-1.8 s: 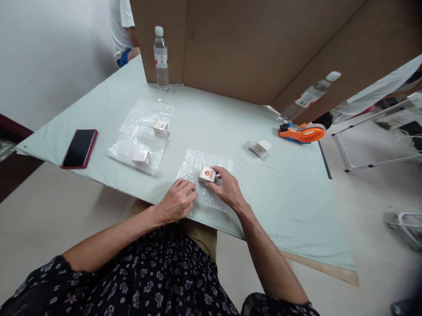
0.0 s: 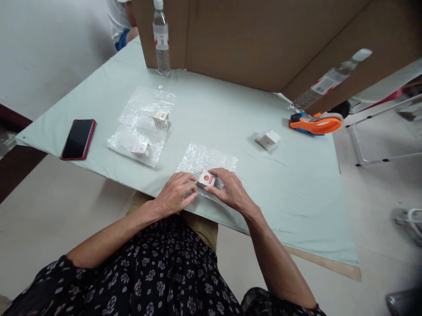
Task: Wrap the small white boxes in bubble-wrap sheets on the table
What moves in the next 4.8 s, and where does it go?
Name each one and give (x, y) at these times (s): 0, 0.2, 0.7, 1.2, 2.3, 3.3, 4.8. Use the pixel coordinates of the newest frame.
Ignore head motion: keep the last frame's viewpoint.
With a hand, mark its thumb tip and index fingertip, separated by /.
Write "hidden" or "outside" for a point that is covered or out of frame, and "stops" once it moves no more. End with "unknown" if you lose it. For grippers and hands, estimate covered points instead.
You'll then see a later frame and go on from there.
left hand: (194, 191)/(194, 193) (200, 184)/(200, 185) (202, 180)/(202, 183) (199, 182)/(199, 185) (201, 168)/(202, 171) (196, 173)/(199, 175) (188, 171)/(185, 172)
right hand: (205, 185)/(206, 173) (212, 188)/(212, 175) (224, 176)/(220, 175) (209, 178)/(207, 164) (213, 172)/(215, 176) (212, 174)/(214, 178) (198, 184)/(198, 180)

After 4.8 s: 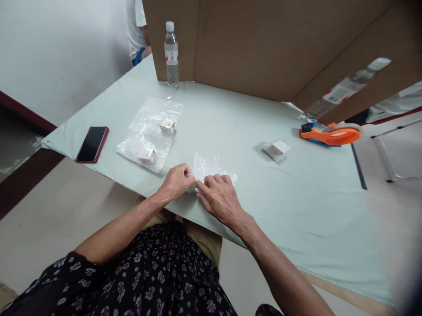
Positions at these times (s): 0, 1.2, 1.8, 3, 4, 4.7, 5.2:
clear bubble-wrap sheet: (211, 173) (206, 177) (201, 187) (204, 181) (205, 178) (204, 179) (213, 180)
left hand: (191, 178)/(188, 178) (182, 181)/(186, 163) (183, 201)/(184, 203) (197, 189)/(195, 193) (193, 184)/(194, 186) (184, 184)/(178, 185) (194, 189)/(197, 188)
right hand: (199, 192)/(200, 188) (207, 194)/(204, 187) (207, 197)/(209, 184) (208, 192)/(209, 196) (201, 200)/(194, 190) (198, 196)/(193, 189) (200, 201)/(196, 193)

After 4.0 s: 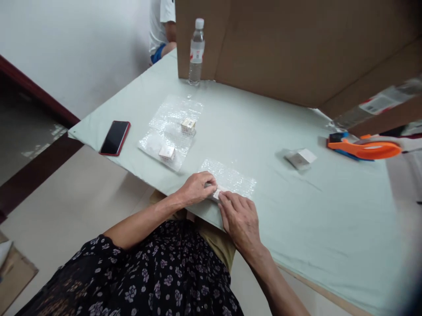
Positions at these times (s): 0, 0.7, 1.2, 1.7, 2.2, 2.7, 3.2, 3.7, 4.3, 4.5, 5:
small white box with red logo: (218, 193) hidden hidden (227, 198) (227, 200) (228, 196) (221, 199) stops
clear bubble-wrap sheet: (226, 182) (224, 183) (235, 185) (235, 193) (232, 189) (226, 184) (224, 186) (226, 187) (227, 190) (225, 192) (223, 197)
left hand: (213, 186)/(214, 188) (202, 185)/(196, 186) (215, 192)/(217, 190) (219, 198)/(223, 199) (219, 200)/(222, 200) (219, 199)/(225, 196) (215, 203)/(228, 193) (222, 196)/(223, 193) (223, 195)/(228, 191) (221, 192)/(223, 183) (218, 193)/(223, 185)
right hand: (222, 203)/(214, 193) (218, 199)/(213, 192) (220, 204)/(216, 196) (248, 221)/(255, 214) (237, 200)/(247, 193) (228, 199)/(229, 187) (223, 201)/(221, 193) (238, 191)/(236, 186) (226, 175)/(230, 180) (228, 183)/(228, 186) (224, 206)/(223, 194)

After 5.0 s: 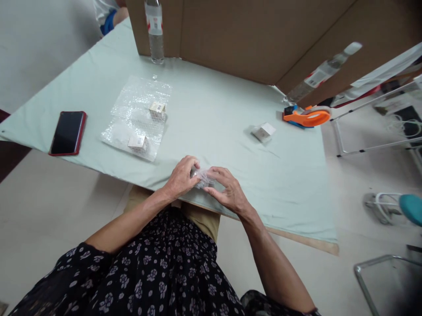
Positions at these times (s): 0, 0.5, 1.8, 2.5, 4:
small white box with red logo: (202, 179) (200, 181) (204, 169) (204, 169) (197, 170)
clear bubble-wrap sheet: (202, 178) (200, 180) (204, 167) (204, 167) (197, 170)
left hand: (197, 175)/(201, 166) (200, 174)/(196, 174) (200, 168)/(202, 154) (200, 166)/(202, 161) (195, 176)/(205, 163)
right hand: (204, 186)/(201, 175) (201, 190)/(199, 173) (209, 151)/(207, 157) (211, 156)/(208, 158) (204, 172)/(198, 169)

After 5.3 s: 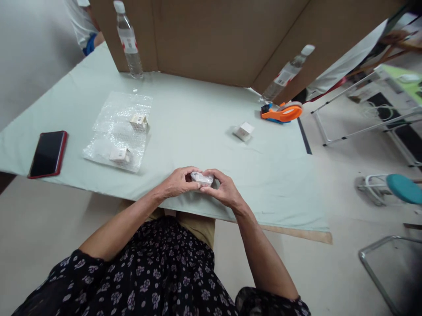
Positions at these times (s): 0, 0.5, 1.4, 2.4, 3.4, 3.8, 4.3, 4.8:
small white box with red logo: (202, 179) (223, 168) (246, 159) (235, 172) (229, 178) (229, 183) stops
clear bubble-wrap sheet: (202, 178) (223, 167) (245, 158) (235, 171) (229, 177) (229, 183) stops
left hand: (201, 185)/(205, 176) (221, 174)/(219, 160) (222, 169)/(221, 155) (239, 184)/(235, 160) (229, 184)/(230, 172) (230, 188)/(231, 177) stops
right hand: (200, 188)/(202, 176) (221, 176)/(226, 155) (247, 160)/(247, 145) (238, 181)/(237, 159) (239, 174)/(236, 164) (239, 172)/(236, 175) (236, 174)/(233, 179) (241, 173)/(235, 174)

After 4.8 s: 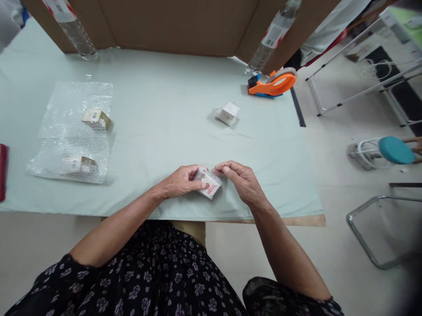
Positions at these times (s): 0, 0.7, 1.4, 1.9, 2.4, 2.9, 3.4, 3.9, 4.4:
small white box with red logo: (208, 183) (208, 185) (207, 185) (198, 190) (189, 195) (185, 185) (182, 183) (184, 186) (181, 189)
clear bubble-wrap sheet: (208, 183) (209, 185) (208, 184) (199, 189) (190, 194) (186, 184) (182, 182) (184, 185) (180, 189)
left hand: (208, 185)/(212, 175) (208, 189)/(213, 176) (208, 186)/(212, 175) (195, 191)/(201, 178) (186, 196)/(194, 182) (184, 187)/(187, 177) (178, 183)/(184, 174) (180, 193)/(187, 177) (173, 197)/(183, 177)
right hand: (222, 168)/(217, 169) (217, 170)/(216, 175) (215, 169)/(216, 174) (206, 167)/(208, 170) (195, 179)/(194, 170) (188, 167)/(189, 163) (191, 161)/(187, 162) (188, 174)/(190, 174) (190, 178)/(190, 181)

